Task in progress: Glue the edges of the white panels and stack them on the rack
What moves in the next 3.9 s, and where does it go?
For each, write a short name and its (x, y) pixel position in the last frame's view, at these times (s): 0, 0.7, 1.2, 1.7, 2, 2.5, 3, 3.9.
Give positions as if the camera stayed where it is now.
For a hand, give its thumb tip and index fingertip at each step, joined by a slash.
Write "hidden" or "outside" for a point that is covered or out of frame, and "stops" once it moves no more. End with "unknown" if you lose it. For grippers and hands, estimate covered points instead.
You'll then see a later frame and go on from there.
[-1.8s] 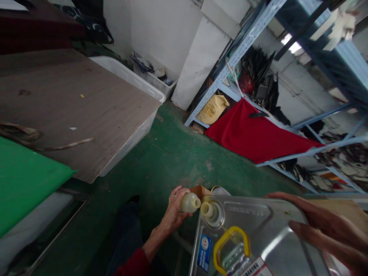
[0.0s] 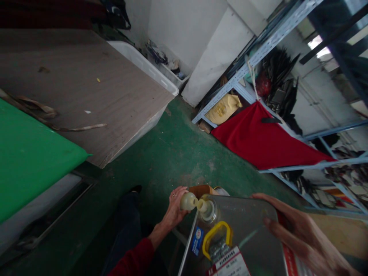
large metal glue can with yellow handle: (237, 236) (239, 232) (240, 230) (239, 234) (238, 235) (238, 232) (237, 229) (235, 228)

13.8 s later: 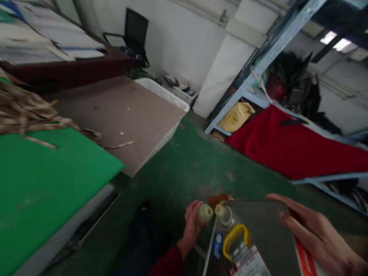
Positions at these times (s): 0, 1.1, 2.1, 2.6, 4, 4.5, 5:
large metal glue can with yellow handle: hidden (241, 236) (233, 232) (236, 233) stops
left hand: (212, 225)/(203, 205) (208, 219)/(203, 200) (206, 218)/(204, 201) (208, 220)/(205, 201) stops

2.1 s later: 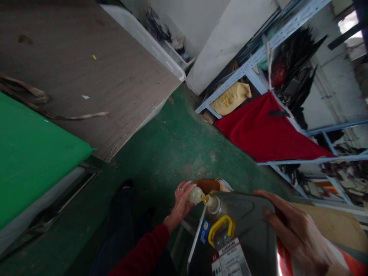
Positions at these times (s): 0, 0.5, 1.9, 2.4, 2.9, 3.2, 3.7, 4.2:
large metal glue can with yellow handle: (238, 235) (241, 236) (244, 238) stops
right hand: (264, 208)/(255, 194) (271, 212)/(260, 197) (275, 213)/(264, 198) stops

